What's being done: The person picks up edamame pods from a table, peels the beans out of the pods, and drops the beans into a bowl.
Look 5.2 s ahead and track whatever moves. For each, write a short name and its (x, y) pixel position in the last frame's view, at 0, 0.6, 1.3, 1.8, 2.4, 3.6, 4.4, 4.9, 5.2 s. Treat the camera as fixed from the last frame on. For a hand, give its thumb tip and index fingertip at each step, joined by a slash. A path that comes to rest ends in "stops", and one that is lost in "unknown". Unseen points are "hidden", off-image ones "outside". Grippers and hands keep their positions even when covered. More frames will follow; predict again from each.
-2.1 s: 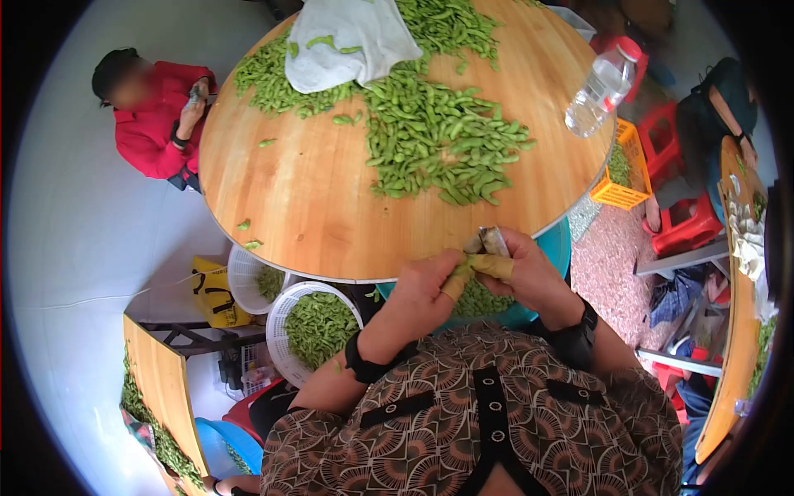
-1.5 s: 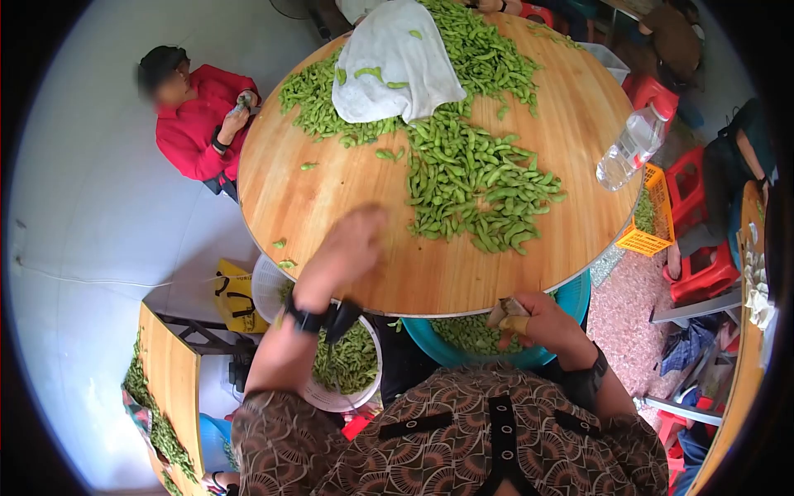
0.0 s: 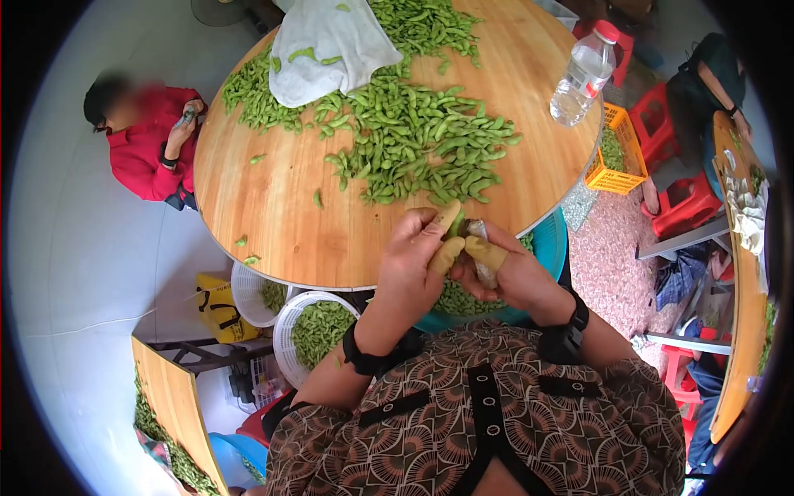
small metal peeling blade: (479, 241) (476, 239) (478, 250) (474, 252) (491, 248) (472, 257) (454, 260) (460, 264) (473, 260)
green edamame pod: (455, 226) (454, 225) (454, 242) (453, 241) (470, 261) (441, 276) hidden hidden hidden
green edamame pod: (318, 198) (318, 198) (318, 198) (318, 198) (318, 198) (318, 198) (427, 256) (437, 262) (454, 269)
left hand: (454, 242)/(454, 211) (439, 241)/(446, 213) (433, 245)/(456, 228) (438, 245)/(443, 234) (464, 273)/(471, 257) (421, 291)/(420, 290) (410, 265)/(412, 258) (421, 271)/(425, 262) (439, 284)/(443, 275)
right hand: (469, 239)/(452, 245) (470, 245)/(452, 229) (473, 245)/(456, 242) (464, 258)/(452, 255) (473, 270)/(481, 249) (461, 285)/(459, 279) (456, 274)/(432, 256) (461, 281)/(448, 260) (472, 277)/(461, 279)

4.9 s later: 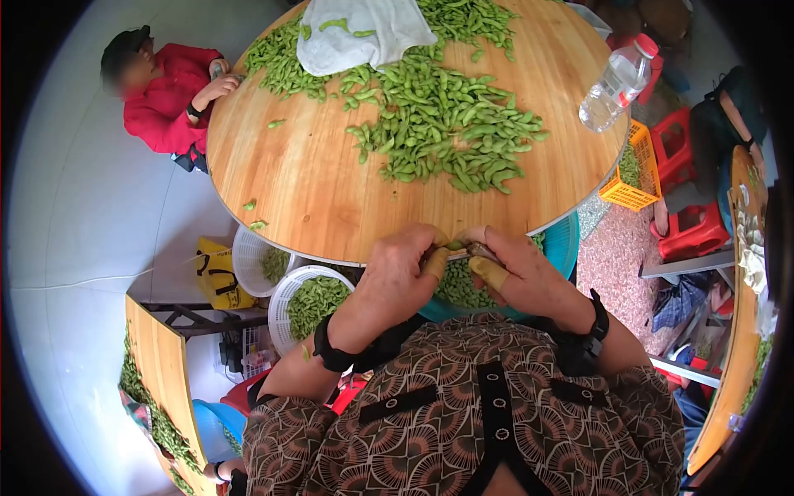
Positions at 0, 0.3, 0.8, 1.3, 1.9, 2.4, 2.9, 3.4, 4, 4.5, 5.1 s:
small metal peeling blade: (479, 250) (492, 248) (495, 241) (500, 267) (490, 255) (487, 235) (495, 246) (489, 255) (487, 250) (492, 243) (484, 269)
green edamame pod: (453, 247) (470, 256) (477, 241) hidden hidden hidden hidden hidden hidden hidden hidden
green edamame pod: hidden hidden hidden hidden (356, 135) (463, 233) (476, 248) (465, 243) (465, 248) (480, 259) hidden
left hand: (437, 252)/(443, 244) (455, 268)/(461, 259) (463, 264)/(469, 252) (353, 215)/(350, 214) (355, 147)/(356, 131) (452, 240)/(455, 224) (463, 251)/(475, 224) (458, 246)/(461, 236) (454, 241)/(456, 243) (472, 270)/(482, 252) (335, 159)/(330, 153)
right hand: (478, 268)/(466, 245) (490, 265)/(478, 266) (486, 256)/(478, 244) (495, 282)/(489, 276) (490, 265)/(478, 263) (485, 251)/(471, 242) (492, 255)/(473, 241) (479, 250)/(461, 246) (481, 257)/(471, 254) (484, 260)/(486, 240) (484, 282)/(477, 277)

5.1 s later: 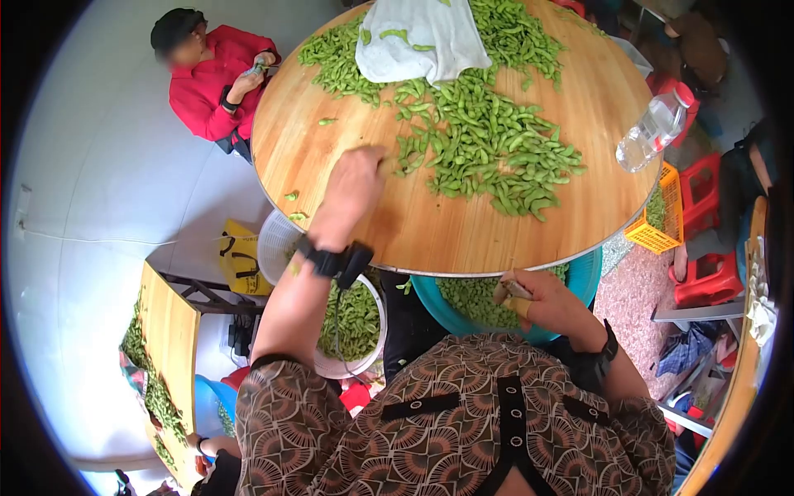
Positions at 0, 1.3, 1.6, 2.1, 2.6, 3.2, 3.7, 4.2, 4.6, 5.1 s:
small metal peeling blade: (514, 289) (529, 254) (527, 276) (530, 271) (533, 275) (526, 273) (521, 272) (539, 261) (537, 260) (544, 257)
green edamame pod: hidden (508, 249) (506, 270) (510, 252) (518, 266) (511, 258) (506, 259) (514, 269) (511, 268) (504, 281)
left hand: (387, 165)/(383, 158) (485, 259)/(500, 239) (485, 271)/(510, 261) (491, 264)/(507, 242) (501, 277)/(516, 257) (495, 273)/(505, 259) (492, 256)/(499, 260) (500, 270)/(504, 258) (488, 276)/(494, 264) (487, 289)/(484, 285)
right hand: (512, 301)/(506, 295) (520, 263)/(506, 244) (525, 275)/(507, 268) (527, 273)/(509, 258) (530, 283)/(511, 264) (517, 276)/(509, 273) (514, 281)/(504, 272) (517, 270)/(526, 250) (514, 283)/(518, 275) (533, 268)/(534, 260)

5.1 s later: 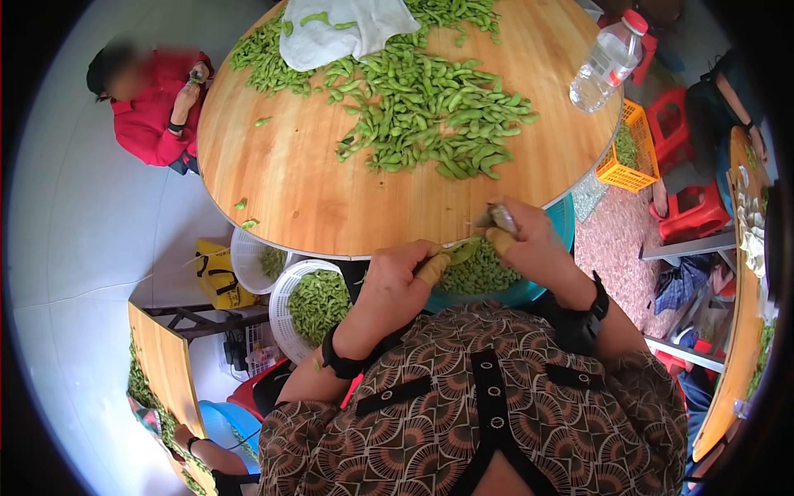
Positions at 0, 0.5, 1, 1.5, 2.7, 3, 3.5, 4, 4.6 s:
small metal peeling blade: (501, 218) (473, 250) (463, 248) (461, 213) (478, 233) (476, 231) (473, 235) (483, 226) (478, 237)
green edamame pod: hidden hidden (370, 147) (425, 192) (453, 217) (455, 225) (449, 225) (464, 241) (444, 260)
left hand: (444, 264)/(441, 260) (341, 163)/(342, 151) (369, 156)/(367, 143) (425, 202)/(427, 183) (444, 225)/(444, 212) (447, 230)/(444, 220) (434, 223)/(440, 235) (457, 258)/(461, 240) (435, 267)/(434, 262)
right hand: (490, 233)/(490, 223) (477, 263)/(460, 257) (464, 257)/(449, 256) (457, 223)/(446, 228) (469, 223)/(456, 225) (469, 235)/(458, 234) (467, 245)/(454, 237) (483, 244)/(473, 225) (466, 262)/(461, 255)

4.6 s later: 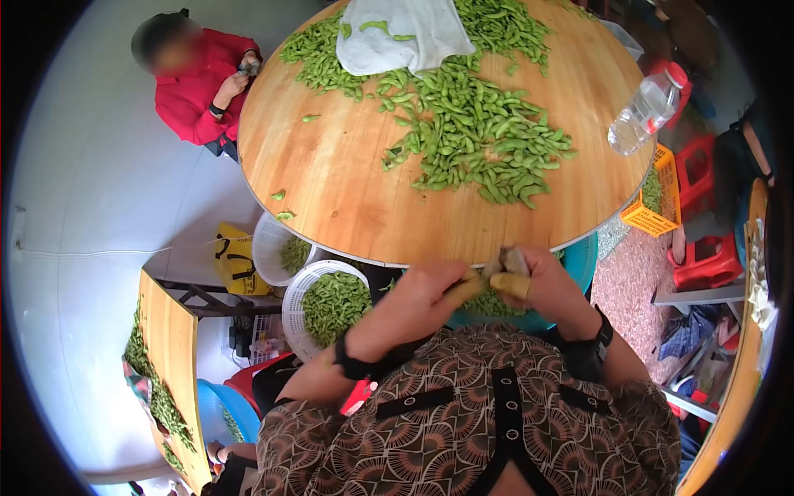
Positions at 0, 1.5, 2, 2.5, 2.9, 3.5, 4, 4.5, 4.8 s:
small metal peeling blade: (512, 260) (506, 247) (506, 251) (515, 266) (511, 250) (511, 255) (498, 245) stops
green edamame pod: hidden (494, 240) (489, 244) (496, 261) (490, 239) hidden hidden hidden hidden
green edamame pod: hidden hidden hidden hidden hidden hidden (436, 197) (476, 234) (478, 238)
left hand: (470, 283)/(468, 278) (469, 256)/(482, 241) (476, 253)/(484, 225) (493, 267)/(498, 244) (481, 250)/(497, 230) (380, 255)/(386, 245) (433, 198)/(439, 185) (469, 241)/(469, 232) (469, 243)/(468, 236)
right hand: (497, 282)/(494, 276) (499, 257)/(487, 239) (499, 259)/(485, 249) (512, 263)/(492, 259) (506, 260)/(490, 243) (509, 266)/(494, 257) (493, 255)/(480, 243) (494, 259)/(480, 233) (497, 265)/(486, 237)

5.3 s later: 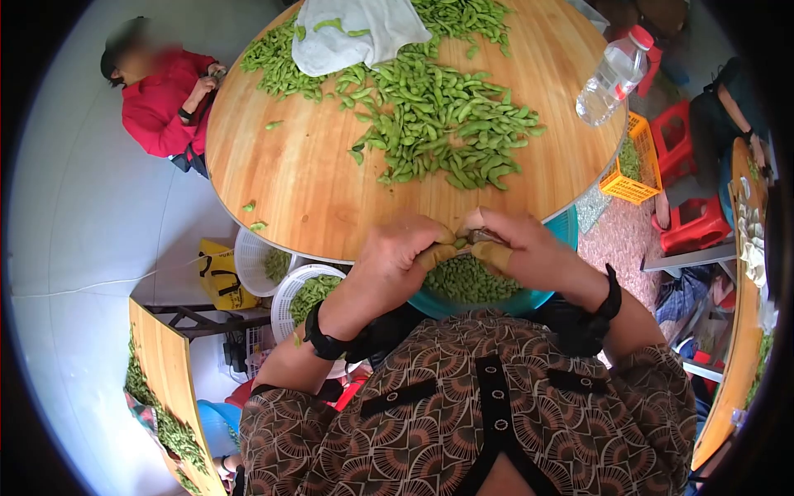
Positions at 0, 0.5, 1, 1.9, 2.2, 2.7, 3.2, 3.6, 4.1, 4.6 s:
small metal peeling blade: (484, 237) (483, 230) (487, 265) (473, 236) (481, 246) (489, 226) (489, 218) (493, 216) (495, 221) (485, 233)
green edamame pod: hidden hidden (382, 178) (443, 233) (463, 249) (466, 237) (469, 226) (468, 229) (463, 225) (463, 255)
left hand: (445, 250)/(448, 240) (453, 251)/(458, 239) (382, 188)/(375, 175) (434, 243)/(432, 237) (452, 262)/(455, 251) (452, 242)/(456, 235) (450, 246)/(457, 233) (451, 247)/(456, 235) (457, 238)/(455, 232) (455, 269)/(455, 263)
right hand: (478, 251)/(463, 232) (470, 240)/(465, 242) (483, 282)/(476, 273) (469, 251)/(460, 229) (478, 255)/(466, 260) (477, 235)/(468, 236) (481, 229)/(479, 232) (478, 230)/(474, 230) (477, 228)/(475, 218) (468, 252)/(467, 256)

